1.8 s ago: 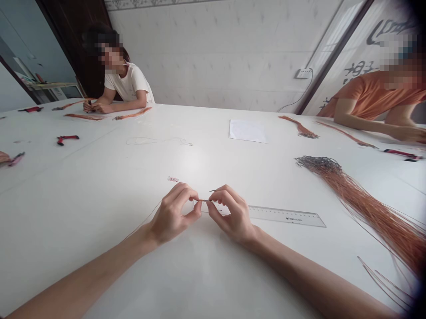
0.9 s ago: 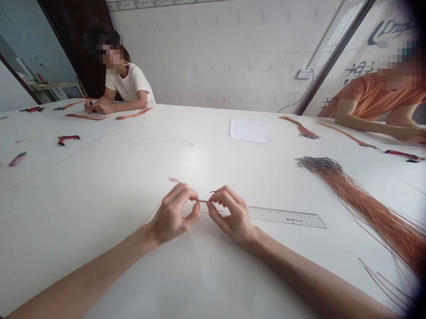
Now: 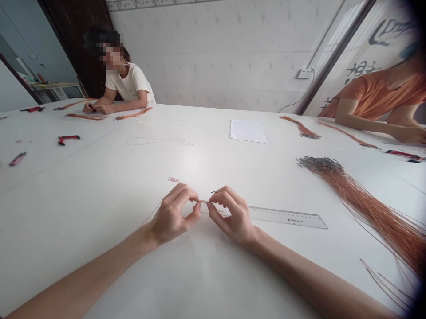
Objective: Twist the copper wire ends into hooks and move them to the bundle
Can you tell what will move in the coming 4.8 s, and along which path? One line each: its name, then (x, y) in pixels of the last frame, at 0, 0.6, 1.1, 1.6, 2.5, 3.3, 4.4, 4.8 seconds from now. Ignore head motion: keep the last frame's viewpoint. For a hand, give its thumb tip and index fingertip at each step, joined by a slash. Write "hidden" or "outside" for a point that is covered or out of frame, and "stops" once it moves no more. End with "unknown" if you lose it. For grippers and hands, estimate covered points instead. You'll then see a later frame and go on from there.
fish hook with copper wire leader: (204, 201) (205, 201) (205, 201) (205, 201) (204, 201) (205, 202) (202, 200) (195, 208)
left hand: (196, 201)/(197, 207) (195, 200)/(198, 207) (196, 202)/(197, 208) (195, 201)/(196, 208) (197, 200)/(197, 208) (197, 201)/(197, 208) (195, 201)/(196, 207) (147, 170)/(150, 171)

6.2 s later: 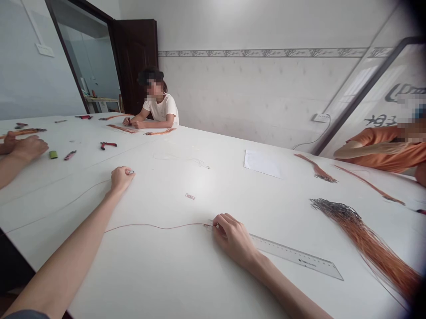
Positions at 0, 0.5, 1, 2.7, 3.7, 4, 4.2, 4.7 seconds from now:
fish hook with copper wire leader: (208, 225) (225, 216) (239, 200) hidden hidden hidden hidden hidden
fish hook with copper wire leader: (130, 172) (136, 172) (218, 215) (238, 225) (228, 213) (223, 215) (221, 216) (217, 219)
left hand: (134, 173)/(132, 172) (138, 172)/(134, 173) (214, 214)/(215, 220) (228, 225)/(226, 232) (222, 215)/(226, 218) (216, 210)/(219, 214) (211, 211)/(215, 215) (207, 215)/(210, 220)
right hand: (219, 228)/(217, 233) (235, 216)/(233, 220) (247, 207)/(243, 202) unknown

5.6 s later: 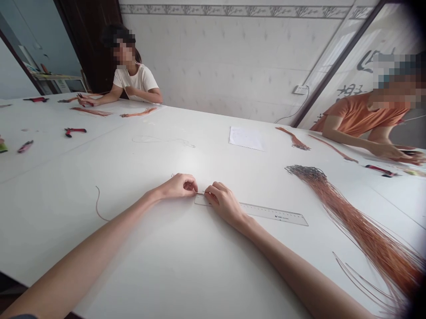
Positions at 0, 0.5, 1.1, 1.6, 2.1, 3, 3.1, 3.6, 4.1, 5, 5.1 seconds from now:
fish hook with copper wire leader: (200, 193) (201, 193) (201, 194) (200, 193) (206, 186) (211, 185) (210, 184) (210, 186) (211, 189) stops
left hand: (193, 193)/(195, 195) (193, 192)/(196, 196) (194, 192)/(195, 195) (193, 191)/(195, 195) (198, 182)/(201, 185) (204, 185)/(206, 189) (203, 185)/(205, 188) (204, 188)/(206, 189) (205, 190)/(207, 192) stops
right hand: (208, 193)/(205, 198) (208, 193)/(204, 198) (208, 193)/(205, 199) (208, 193)/(205, 198) (214, 184)/(216, 193) (218, 183)/(216, 183) (217, 186)/(215, 181) (217, 187)/(215, 191) (217, 191)/(216, 194) (218, 193)/(217, 197) (218, 192)/(217, 197)

